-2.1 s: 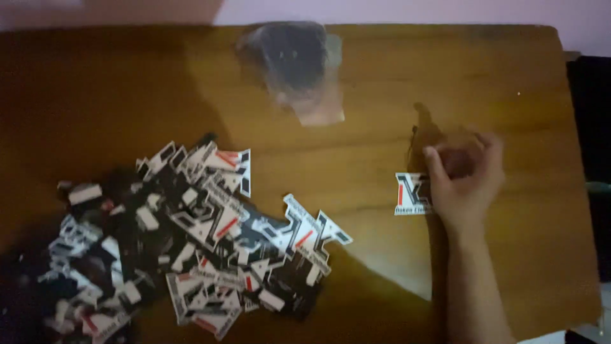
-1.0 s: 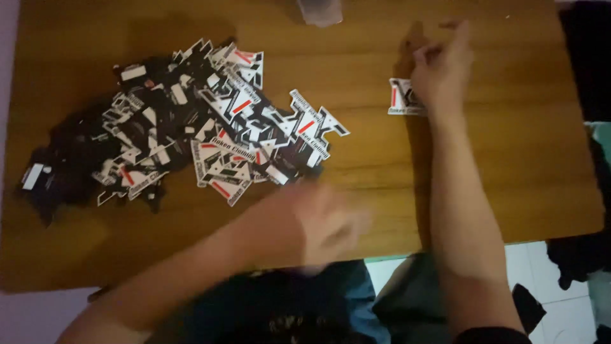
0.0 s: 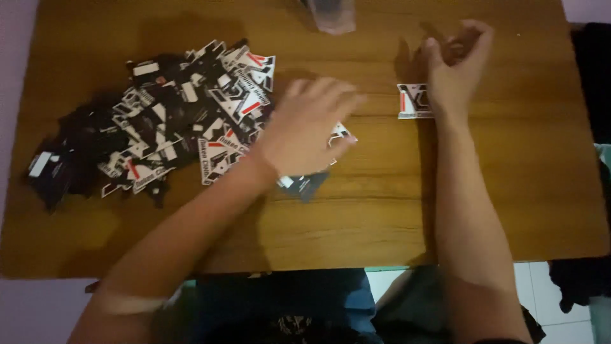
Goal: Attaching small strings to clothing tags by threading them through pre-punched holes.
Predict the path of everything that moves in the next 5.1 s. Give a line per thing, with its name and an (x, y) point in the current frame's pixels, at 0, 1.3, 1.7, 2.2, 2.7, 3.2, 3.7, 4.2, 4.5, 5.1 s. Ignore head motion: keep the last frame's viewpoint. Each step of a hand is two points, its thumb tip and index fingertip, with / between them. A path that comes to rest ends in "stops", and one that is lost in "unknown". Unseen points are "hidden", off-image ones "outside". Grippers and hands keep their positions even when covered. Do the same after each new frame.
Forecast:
white Noken Clothing tag: hidden (277, 108) (265, 106) (269, 107) (267, 108) (267, 105) (257, 102) (247, 89) (258, 91) (268, 127)
white Noken Clothing tag: (342, 137) (348, 112) (348, 112) (348, 112) (348, 112) (348, 112) (348, 112) (348, 112) (318, 125) (294, 128)
thin black tag string: hidden hidden hidden hidden hidden hidden hidden (338, 68) (315, 75) (284, 91)
left hand: (357, 139)/(366, 98) (261, 101)/(257, 120) (252, 107)/(240, 119) (252, 107)/(245, 120) (250, 106)/(242, 120) (250, 104)/(241, 119) (239, 98)/(225, 114) (236, 89)/(223, 106) (250, 97)/(238, 111) (269, 148)/(266, 89)
right hand: (434, 43)/(462, 26) (303, 66)/(310, 58) unknown

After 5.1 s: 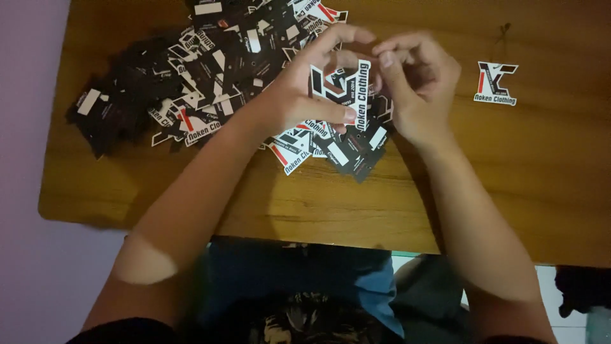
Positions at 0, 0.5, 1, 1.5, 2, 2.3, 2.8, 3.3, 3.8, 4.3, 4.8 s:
white Noken Clothing tag: (344, 94) (339, 84) (316, 49) (286, 28) (308, 41) (324, 43) (325, 45) (334, 49) (345, 53) (356, 68) (357, 69)
thin black tag string: (376, 54) (386, 51) (384, 25) (368, 12) (397, 19) (405, 25) (404, 27) (403, 29) (386, 44) (366, 57) (369, 56)
left hand: (355, 117)/(367, 46) (354, 107)/(376, 54) (330, 74)/(344, 13) (303, 50)/(285, 27) (320, 53)/outside (337, 54)/(345, 25) (341, 56)/(328, 43) (338, 56)/(326, 24) (344, 67)/(336, 33) (354, 81)/(350, 47) (359, 88)/(356, 51)
right hand: (378, 52)/(375, 55) (384, 49)/(400, 36) (408, 33)/(411, 36) (406, 40)/(405, 41) (452, 33)/(454, 22) (454, 21)/(447, 19) (494, 6)/(480, 4) (406, 32)/(406, 11) (381, 48)/(392, 41) (371, 51)/(378, 50) (372, 52)/(374, 54)

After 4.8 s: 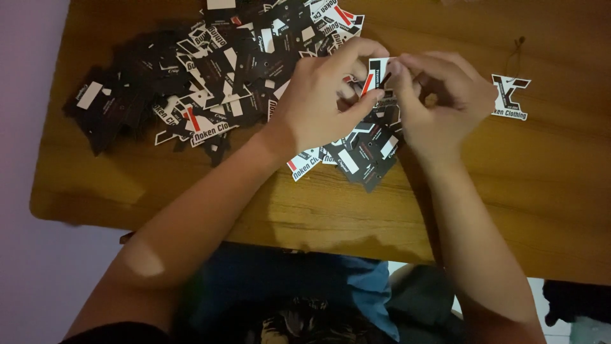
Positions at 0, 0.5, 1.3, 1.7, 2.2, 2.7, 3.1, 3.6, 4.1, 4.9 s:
white Noken Clothing tag: (380, 76) (383, 76) (377, 60) (364, 35) (377, 78) (364, 83) (363, 76) (387, 30) (383, 39) (381, 42)
thin black tag string: (393, 63) (404, 63) (385, 49) (387, 38) (396, 60) (392, 73) (397, 69) (406, 18) (396, 22) (403, 29)
left hand: (381, 96)/(382, 58) (372, 89)/(385, 62) (360, 41)/(349, 30) (319, 12)/(287, 46) (367, 48)/(366, 38) (393, 75)/(389, 66) (391, 73)/(392, 62) (320, 3)/(328, 5) (315, 1)/outside (318, 7)/outside
right hand: (397, 59)/(400, 61) (389, 59)/(402, 55) (404, 56)/(413, 42) (419, 45)/(433, 49) (408, 73)/(418, 51) (394, 72)/(401, 67) (391, 70)/(400, 65) (468, 29)/(469, 36) (470, 29)/(465, 39) (471, 30)/(462, 43)

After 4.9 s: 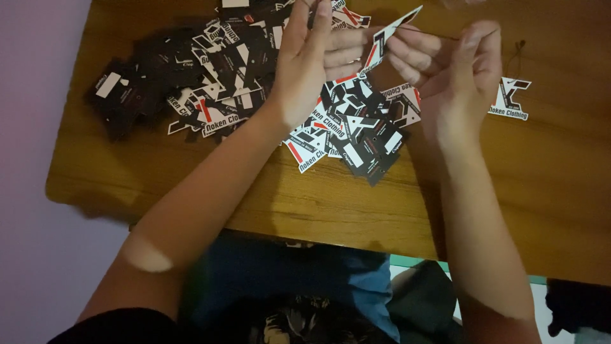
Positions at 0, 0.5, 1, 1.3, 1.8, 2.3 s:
white Noken Clothing tag: (386, 40) (383, 43) (369, 50) (376, 71) (385, 99) (391, 115)
thin black tag string: (406, 29) (411, 40) (406, 54) (401, 62) (414, 60) (419, 63)
left hand: (327, 6)/outside (337, 10)/outside (385, 56)/(384, 42) (395, 68)/(398, 50) (397, 104)/(400, 75) (386, 99)/(389, 97)
right hand: (470, 29)/(461, 42) (466, 33)/(462, 41) (404, 58)/(412, 51) (389, 60)/(400, 54) (413, 55)/(425, 49) (425, 41)/(439, 33)

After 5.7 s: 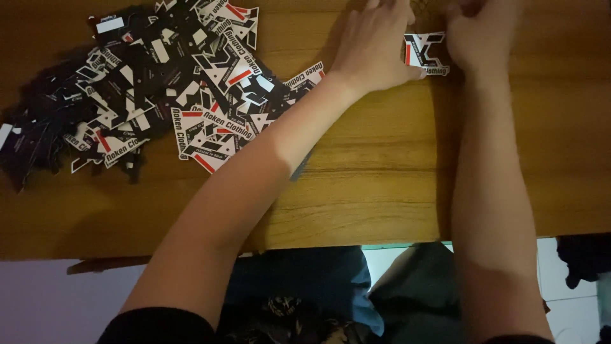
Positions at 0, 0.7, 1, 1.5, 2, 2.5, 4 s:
white Noken Clothing tag: (426, 54) (426, 55) (423, 55) (425, 57) (424, 58) (421, 57) (382, 61)
white Noken Clothing tag: (232, 67) (232, 67) (232, 67) (232, 67) (232, 67) (232, 67) (243, 61)
thin black tag string: (421, 17) (420, 19) (419, 19) (418, 20) (420, 19) (413, 17) (353, 10)
left hand: (425, 77)/(411, 16) (435, 78)/outside (417, 86)/(421, 4) (416, 79)/outside (414, 76)/(424, 5) (417, 73)/(419, 3) (227, 87)/(233, 43)
right hand: (452, 6)/(454, 0) (453, 12)/outside (456, 15)/(463, 6) (444, 49)/(441, 30) (437, 47)/(439, 32) (438, 49)/(439, 29) outside

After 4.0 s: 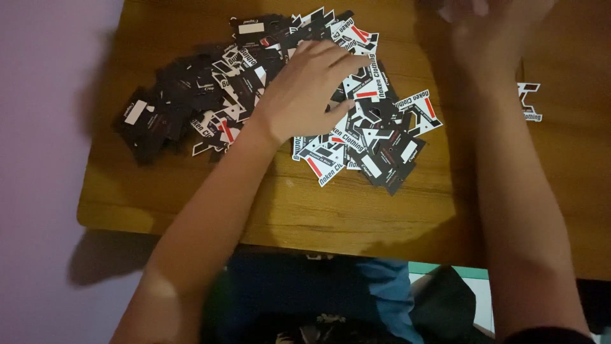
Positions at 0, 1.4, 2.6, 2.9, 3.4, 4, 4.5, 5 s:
white Noken Clothing tag: (365, 79) (370, 99) (376, 99) stops
thin black tag string: hidden (403, 95) (408, 69) (407, 68) (409, 65) (409, 79) (380, 84) (387, 69)
left hand: (351, 101)/(368, 63) (394, 118)/(388, 63) (358, 58)/(345, 66) (357, 56)/(341, 65) (358, 62)/(349, 69) (378, 75)/(366, 78) (383, 82)/(372, 83) (361, 58)/(353, 63)
right hand: outside/(467, 9) (410, 90)/(407, 87) (452, 71)/(458, 73) (454, 72)/(451, 76) (464, 65)/(459, 72) (451, 79)/(447, 78) (378, 85)/(380, 83) (416, 70)/(414, 73)

